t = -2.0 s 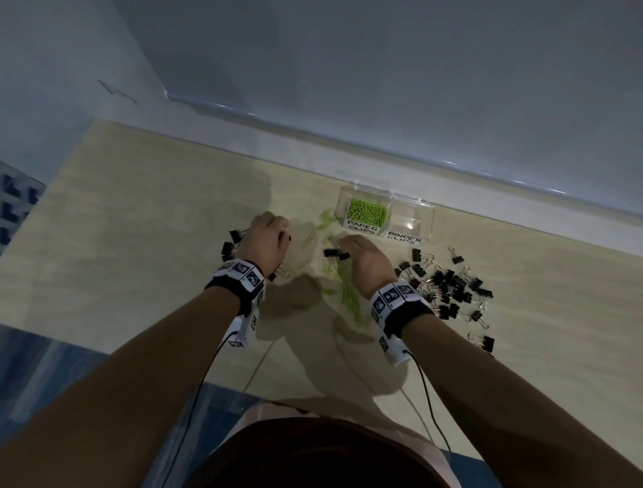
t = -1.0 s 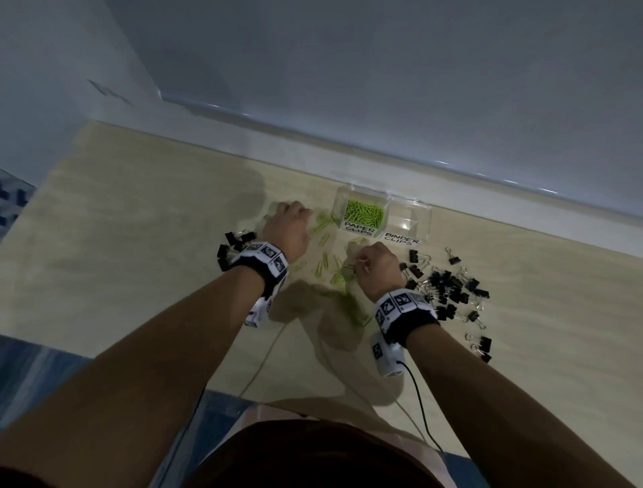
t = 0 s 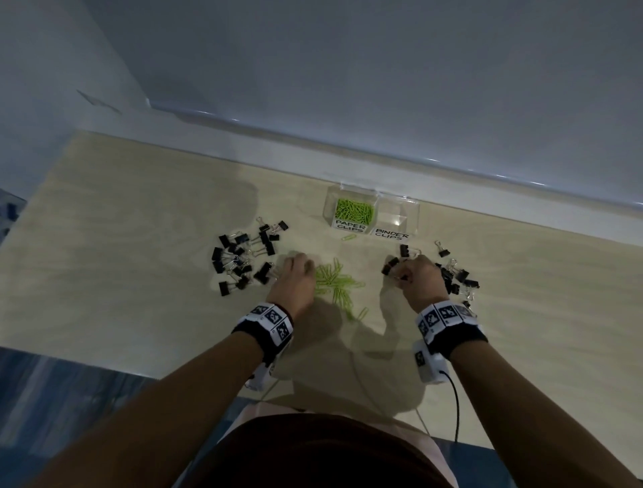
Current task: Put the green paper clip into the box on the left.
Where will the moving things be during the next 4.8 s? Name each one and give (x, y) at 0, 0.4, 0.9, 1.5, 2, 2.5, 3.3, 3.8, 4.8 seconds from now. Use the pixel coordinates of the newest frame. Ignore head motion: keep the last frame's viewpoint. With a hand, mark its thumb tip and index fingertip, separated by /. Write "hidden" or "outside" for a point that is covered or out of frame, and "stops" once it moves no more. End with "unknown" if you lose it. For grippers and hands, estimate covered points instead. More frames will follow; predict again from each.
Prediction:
bunch of green paper clips: (337, 281) (334, 287) (335, 297) (353, 290) (355, 294) (355, 294) (338, 293) (356, 302) (356, 302)
left hand: (308, 279)/(310, 262) (305, 293)/(300, 264) (320, 309)/(321, 271) (336, 282)/(335, 280) (350, 202)/(351, 203) (347, 261)/(359, 242) (332, 309)/(333, 274) (332, 281)/(334, 278) (317, 289)/(333, 263)
right hand: (405, 283)/(397, 276) (350, 269)/(340, 256) (339, 323)/(352, 275) (373, 299)/(367, 287) (368, 203)/(361, 195) (395, 255)/(383, 245) (347, 311)/(341, 277) (368, 291)/(369, 288) (381, 318)/(371, 302)

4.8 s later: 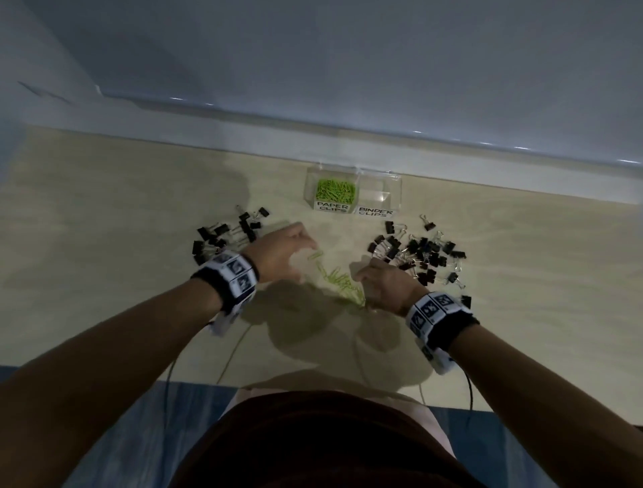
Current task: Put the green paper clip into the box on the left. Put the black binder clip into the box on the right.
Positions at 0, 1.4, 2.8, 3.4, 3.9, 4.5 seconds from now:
bunch of green paper clips: (342, 283) (335, 274) (327, 280) (326, 287) (330, 244) (336, 187)
left hand: (303, 274)/(317, 247) (319, 269)/(317, 267) (311, 287)/(313, 278) (312, 285)/(312, 280) (308, 279)/(311, 276) (331, 186)/(331, 180)
right hand: (371, 298)/(359, 282) (352, 277)/(349, 270) (357, 287)/(353, 286) (344, 286)/(335, 272) (358, 278)/(353, 279) (347, 225)/(346, 219)

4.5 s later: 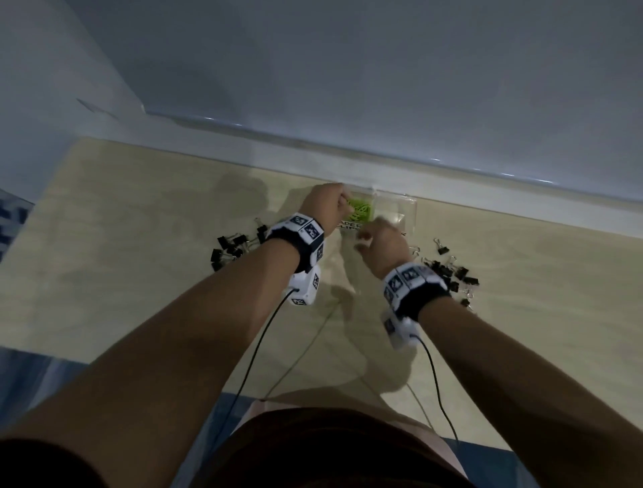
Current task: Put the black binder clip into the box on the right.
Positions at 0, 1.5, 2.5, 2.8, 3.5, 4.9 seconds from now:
small bunch of black binder clips: (233, 248) (306, 279) (332, 292) (333, 289) hidden hidden
large bunch of black binder clips: (452, 275) (420, 274) (389, 281) (389, 281) (389, 281) hidden
left hand: (346, 205)/(347, 199) (305, 260)/(291, 232) (321, 320)/(319, 299) (318, 320)/(318, 302) (360, 266)/(359, 257) (361, 281)/(364, 267)
right hand: (359, 243)/(359, 238) (400, 272)/(412, 251) (419, 325)/(423, 317) (420, 326)/(418, 321) (419, 275)/(423, 273) (402, 301)/(398, 288)

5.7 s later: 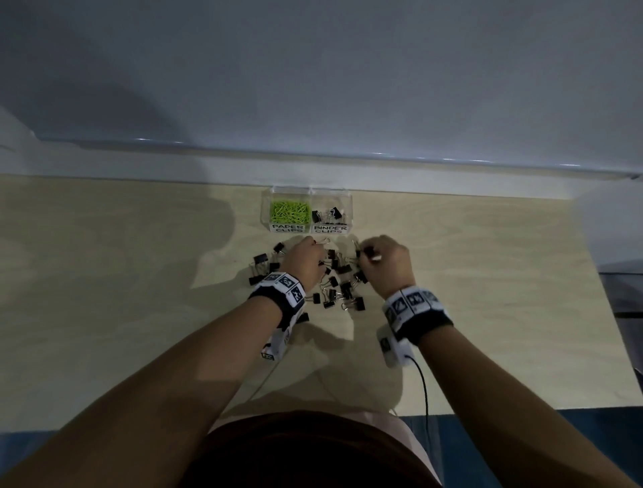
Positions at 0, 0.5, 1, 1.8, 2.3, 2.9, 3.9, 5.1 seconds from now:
left hand: (322, 264)/(322, 259) (330, 237)/(330, 233) (350, 250)/(351, 244) (326, 270)/(329, 269) (323, 267)/(324, 266) (325, 233)/(327, 229) (308, 271)/(307, 261) (323, 227)/(321, 223)
right hand: (361, 253)/(359, 251) (388, 258)/(368, 248) (362, 288)/(361, 275) (363, 284)/(369, 278) (368, 282)/(368, 283) (366, 283)/(363, 281) (357, 262)/(354, 263) (360, 232)/(346, 230)

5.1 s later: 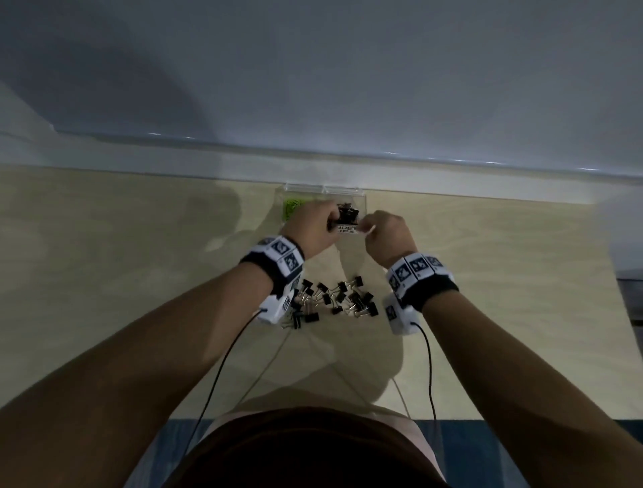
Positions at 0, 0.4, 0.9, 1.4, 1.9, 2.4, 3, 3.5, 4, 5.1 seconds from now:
black binder clip: hidden hidden (363, 301) (367, 294) (353, 210) hidden hidden hidden hidden hidden
black binder clip: hidden hidden hidden hidden (355, 298) (354, 298) (365, 280) (355, 210) hidden hidden
black binder clip: hidden hidden hidden hidden (374, 311) (374, 311) (374, 311) (374, 311) (374, 319) (365, 292)
black binder clip: hidden hidden hidden hidden hidden hidden (342, 289) (342, 289) (341, 290) (324, 287)
left hand: (337, 227)/(335, 223) (339, 237)/(338, 227) (308, 291)/(309, 295) (329, 255)/(329, 254) (338, 203)/(344, 195) (331, 304)/(331, 290) (324, 296)/(320, 301) (346, 199)/(345, 200) (335, 316)/(335, 305) (323, 294)/(327, 291)
right hand: (374, 233)/(359, 231) (358, 281)/(356, 281) (366, 302)/(361, 294) (366, 300)/(364, 299) (357, 215)/(355, 208) (345, 305)/(342, 293) (363, 286)/(360, 281) (358, 207)/(359, 199) (375, 332)/(367, 323) (357, 299)/(363, 295)

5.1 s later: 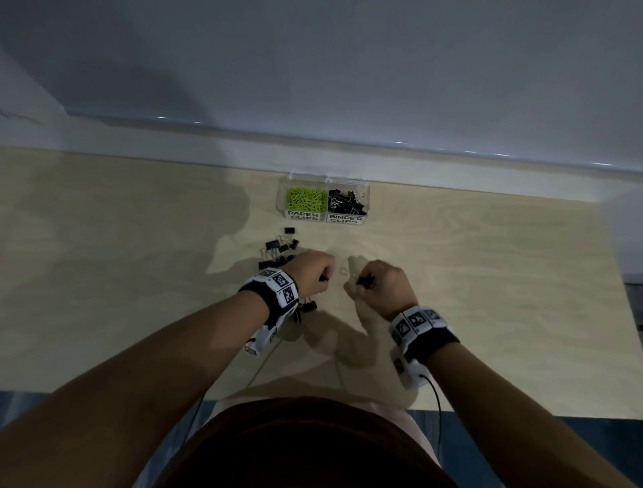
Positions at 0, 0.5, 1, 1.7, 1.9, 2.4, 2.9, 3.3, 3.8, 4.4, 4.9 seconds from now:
black binder clip: (366, 281) (357, 204) hidden hidden hidden hidden hidden hidden hidden hidden hidden
black binder clip: (325, 276) (346, 198) hidden hidden hidden hidden hidden hidden hidden hidden hidden
black binder clip: (309, 306) (309, 306) (312, 309) (299, 296) (309, 297) (352, 233) hidden hidden hidden hidden hidden
black binder clip: hidden hidden (284, 295) (272, 282) (270, 282) (261, 285) (259, 289) (283, 213) (335, 202) hidden hidden
black binder clip: (289, 230) (289, 230) (289, 230) (289, 230) (289, 230) (289, 230) (291, 234) (293, 237) (341, 258) (333, 236) (333, 236)
black binder clip: hidden hidden hidden hidden hidden hidden hidden hidden (326, 276) (343, 270) (349, 268)
left hand: (323, 282)/(327, 279) (351, 201)/(348, 186) (283, 300)/(287, 285) (271, 290)/(277, 271) (268, 286)/(268, 282) (262, 287)/(268, 278) (266, 291)/(265, 282) (290, 222)/(287, 212) (338, 208)/(342, 197) (295, 285)/(299, 279) (312, 310)/(311, 297)
right hand: (357, 288)/(364, 284) (360, 214)/(363, 196) (302, 309)/(303, 304) (308, 298)/(284, 281) (310, 303)/(300, 282) (346, 238)/(348, 228) (290, 264)/(274, 241) (290, 283)/(278, 261) (329, 296)/(320, 279) (342, 268)/(335, 262) (346, 272)/(346, 270)

